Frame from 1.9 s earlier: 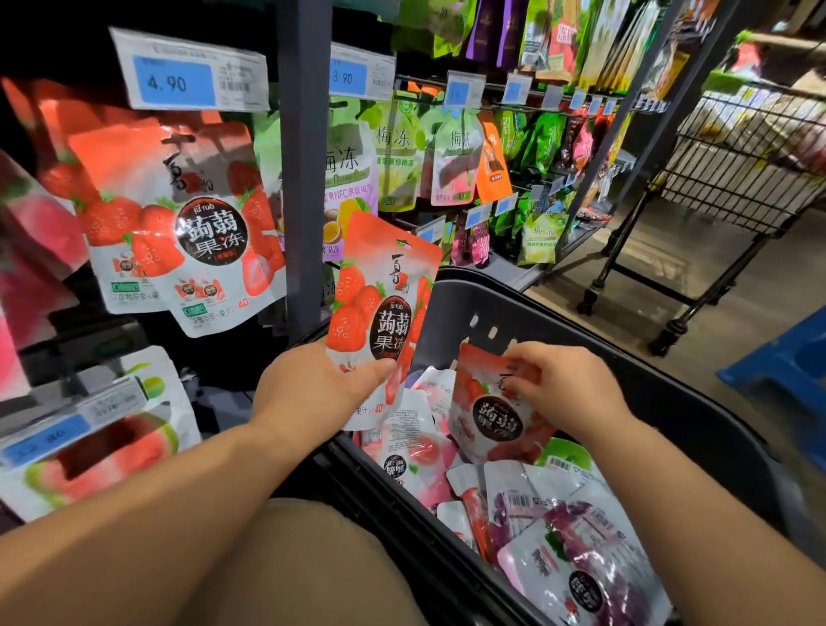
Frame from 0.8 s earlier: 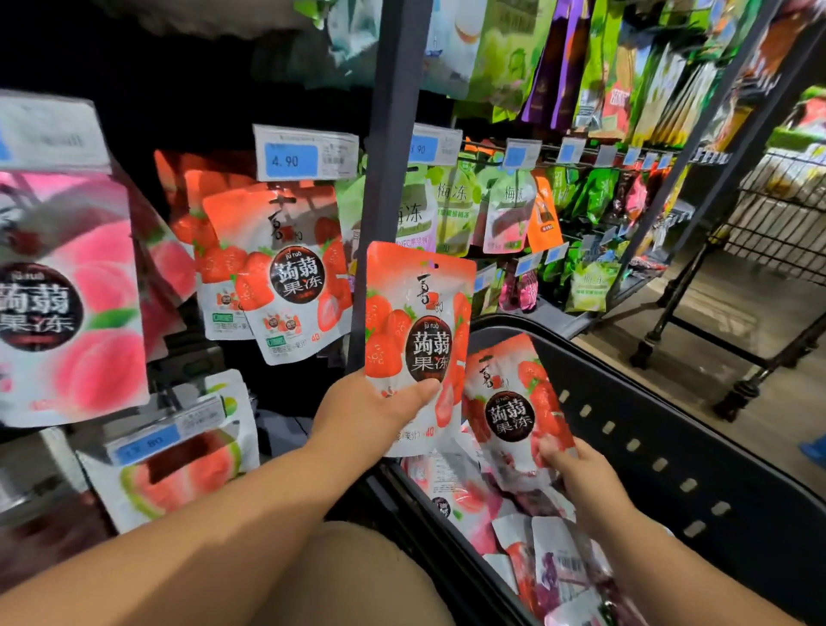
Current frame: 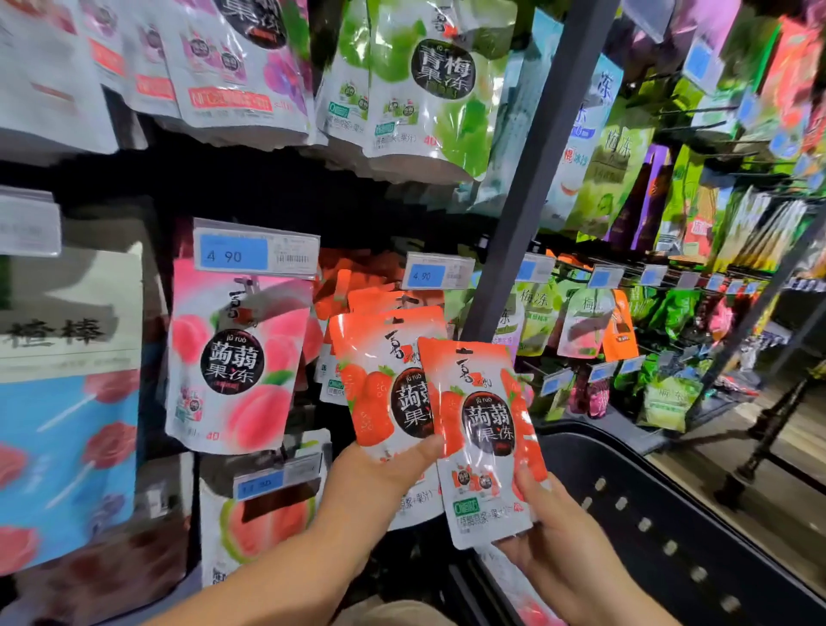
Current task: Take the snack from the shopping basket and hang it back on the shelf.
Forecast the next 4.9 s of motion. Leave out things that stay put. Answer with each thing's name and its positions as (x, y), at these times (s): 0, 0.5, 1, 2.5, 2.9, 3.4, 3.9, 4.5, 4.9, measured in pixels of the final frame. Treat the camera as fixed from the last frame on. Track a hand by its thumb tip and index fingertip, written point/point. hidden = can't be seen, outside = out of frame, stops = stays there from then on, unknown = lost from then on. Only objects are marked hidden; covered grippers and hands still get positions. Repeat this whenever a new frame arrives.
red strawberry jelly pouch: (398, 410) (341, 397) (287, 418) (366, 397) (405, 380) (403, 366) (393, 363) (380, 348) (381, 349)
red strawberry jelly pouch: (481, 436) (444, 394) (423, 369) (431, 343) hidden hidden hidden hidden hidden
left hand: (442, 440)/(436, 432) (372, 425)/(362, 423) (325, 445)/(310, 450) (357, 399)/(364, 439) (388, 370)/(393, 391) (389, 357)/(388, 379) (371, 352)/(346, 348) (357, 332)/(338, 341) (359, 340)/(337, 349)
right hand: (512, 466)/(483, 449) (440, 431)/(447, 408) (418, 404)/(427, 384) (390, 415)/(414, 379) (423, 403)/(433, 368) (421, 384)/(432, 345) (396, 385)/(416, 339) (384, 366)/(395, 334) (386, 370)/(404, 333)

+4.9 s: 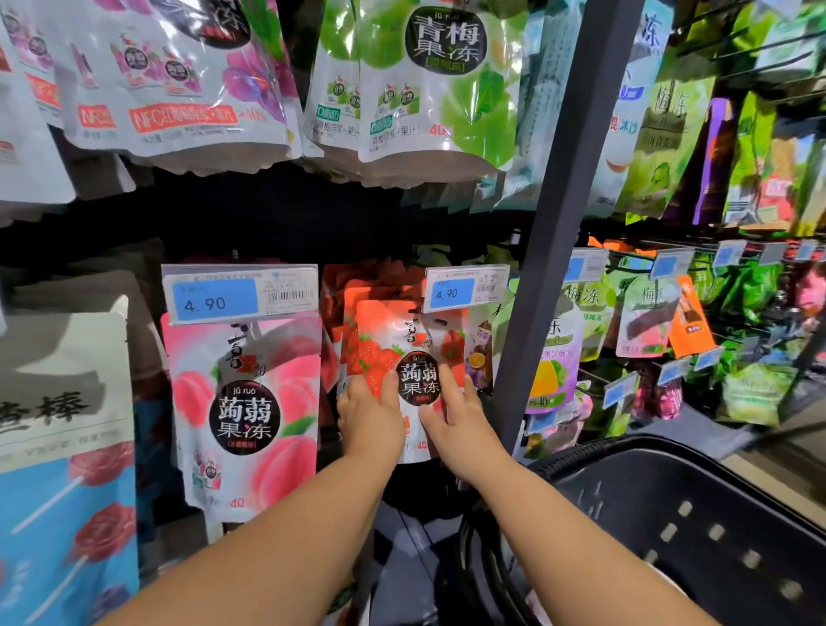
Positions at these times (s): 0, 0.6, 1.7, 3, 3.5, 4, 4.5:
pink grape jelly pouch: hidden hidden outside outside (727, 621) (609, 537) (600, 538)
left hand: (387, 372)/(365, 382) (451, 448)/(404, 414) (608, 605)/(579, 585) (608, 602)/(583, 598) outside/(713, 615) (629, 577)/(606, 582) (626, 583)/(595, 539)
right hand: (421, 403)/(438, 357) (508, 472)/(498, 412) outside outside outside/(722, 621) outside outside

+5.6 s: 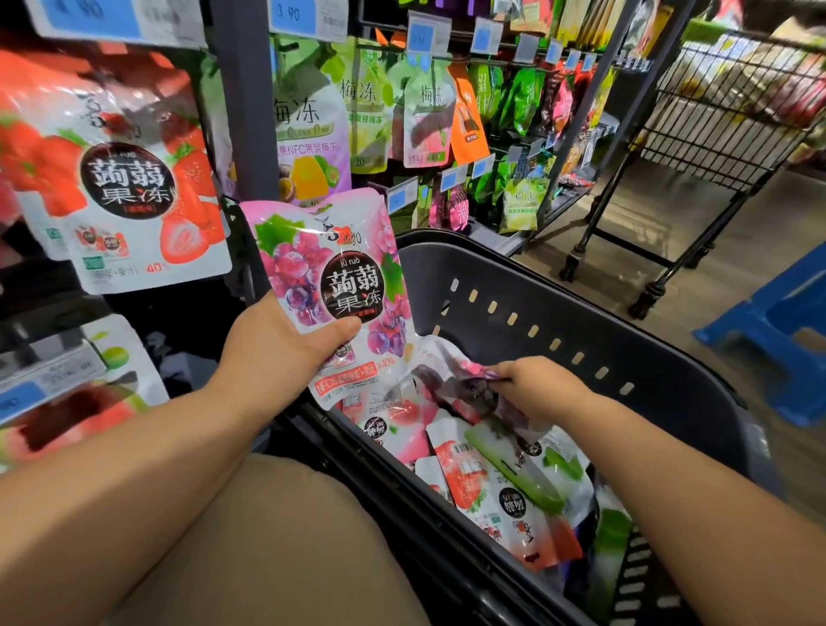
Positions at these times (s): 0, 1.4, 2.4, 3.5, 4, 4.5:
pink grape jelly pouch: (339, 293) (105, 286) hidden hidden hidden hidden
pink grape jelly pouch: (475, 391) (186, 260) hidden hidden hidden hidden
left hand: (355, 318)/(341, 294) (190, 289)/(150, 261) unknown
right hand: (495, 379)/(476, 380) (248, 270)/(260, 265) outside unknown

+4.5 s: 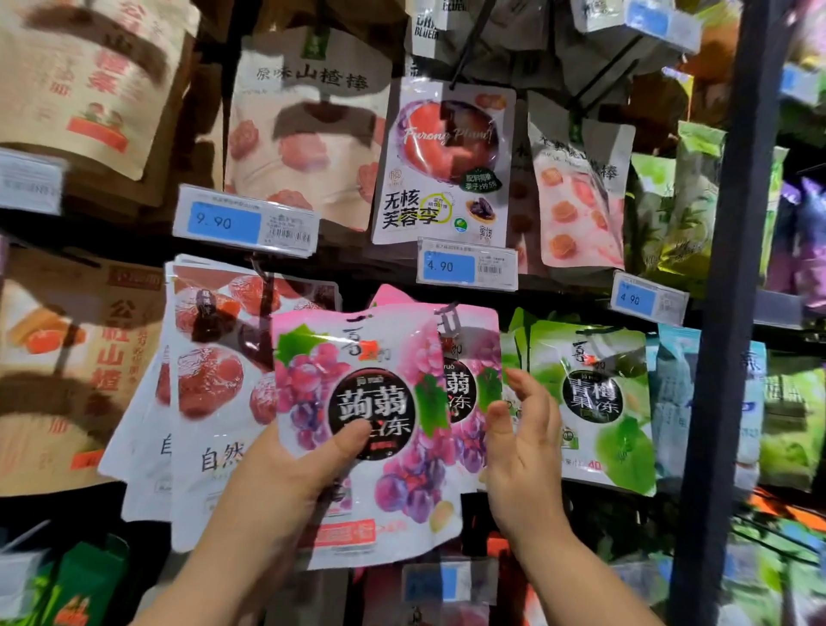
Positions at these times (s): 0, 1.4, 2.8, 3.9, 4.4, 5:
pink grape jelly pouch: (368, 428) (442, 395) (436, 398) hidden hidden hidden
left hand: (372, 437)/(357, 405) (437, 388)/(401, 330) (425, 472)/(401, 426) outside outside outside
right hand: (503, 405)/(492, 369) (453, 407)/(472, 357) (444, 459)/(440, 399) outside unknown

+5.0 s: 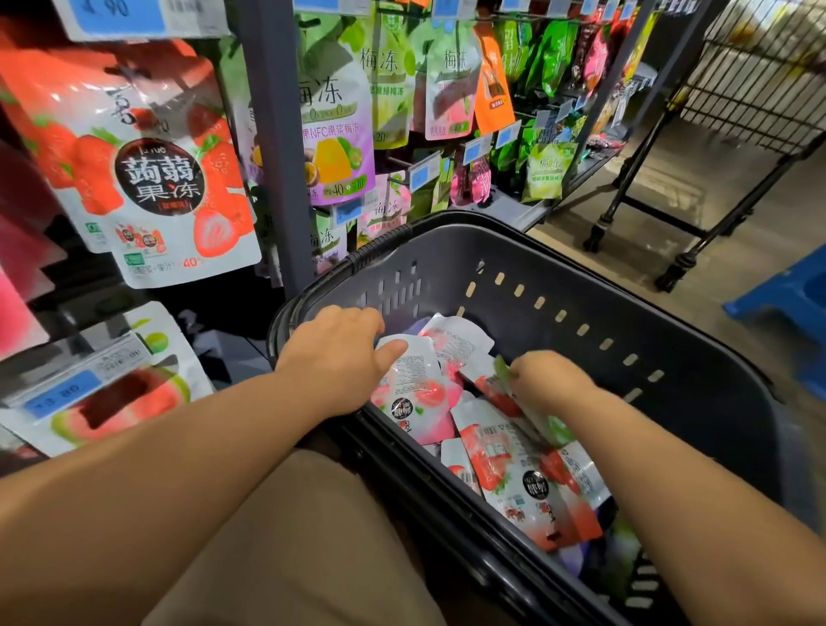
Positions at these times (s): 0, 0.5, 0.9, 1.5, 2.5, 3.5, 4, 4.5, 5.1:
green plum jelly pouch: (536, 407) (478, 376) (445, 351) (444, 332) (411, 302) (405, 296) (404, 296) (402, 297) (410, 302)
red strawberry jelly pouch: (490, 383) (490, 383) (490, 383) (490, 383) (509, 384) (526, 373) (523, 368) (501, 348) (490, 350)
left hand: (404, 335)/(377, 335) (410, 339)/(376, 337) (422, 367)/(405, 372) (409, 352)/(379, 370) (396, 324)/(363, 366) (386, 320)/(355, 358) (379, 313)/(361, 341) (383, 317)/(352, 356) (392, 324)/(362, 362)
right hand: (515, 379)/(524, 394) (494, 300)/(489, 307) (488, 281)/(459, 283) (498, 257)/(491, 247) (546, 408)/(545, 413) (541, 337)/(515, 266) (550, 345)/(531, 290) (507, 328)/(537, 308) (483, 364)/(493, 360)

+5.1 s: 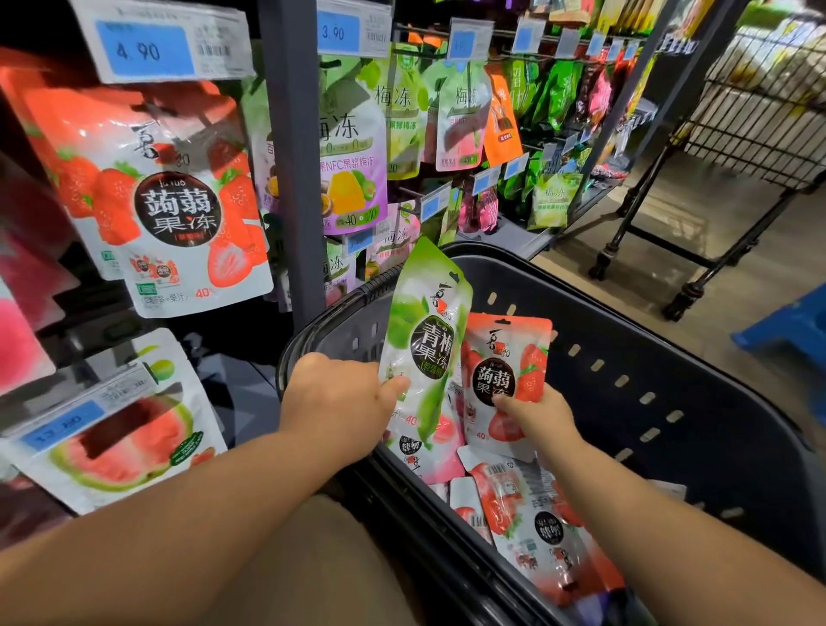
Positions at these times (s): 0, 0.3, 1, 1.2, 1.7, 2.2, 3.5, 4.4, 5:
green plum jelly pouch: (426, 339) (423, 333) (116, 296) outside outside outside outside outside hidden
red strawberry jelly pouch: (501, 383) (502, 380) (421, 249) (299, 249) (193, 220) (200, 226) (174, 218) (61, 256) (61, 256)
left hand: (405, 358)/(373, 397) (407, 353)/(369, 398) (122, 365)/(127, 459) (1, 404)/outside outside outside outside outside outside
right hand: (494, 398)/(503, 393) (492, 417)/(505, 401) (417, 306)/(419, 291) (322, 290)/(342, 282) (235, 260)/(245, 249) (236, 263)/(238, 245) (233, 254)/(258, 203) outside unknown

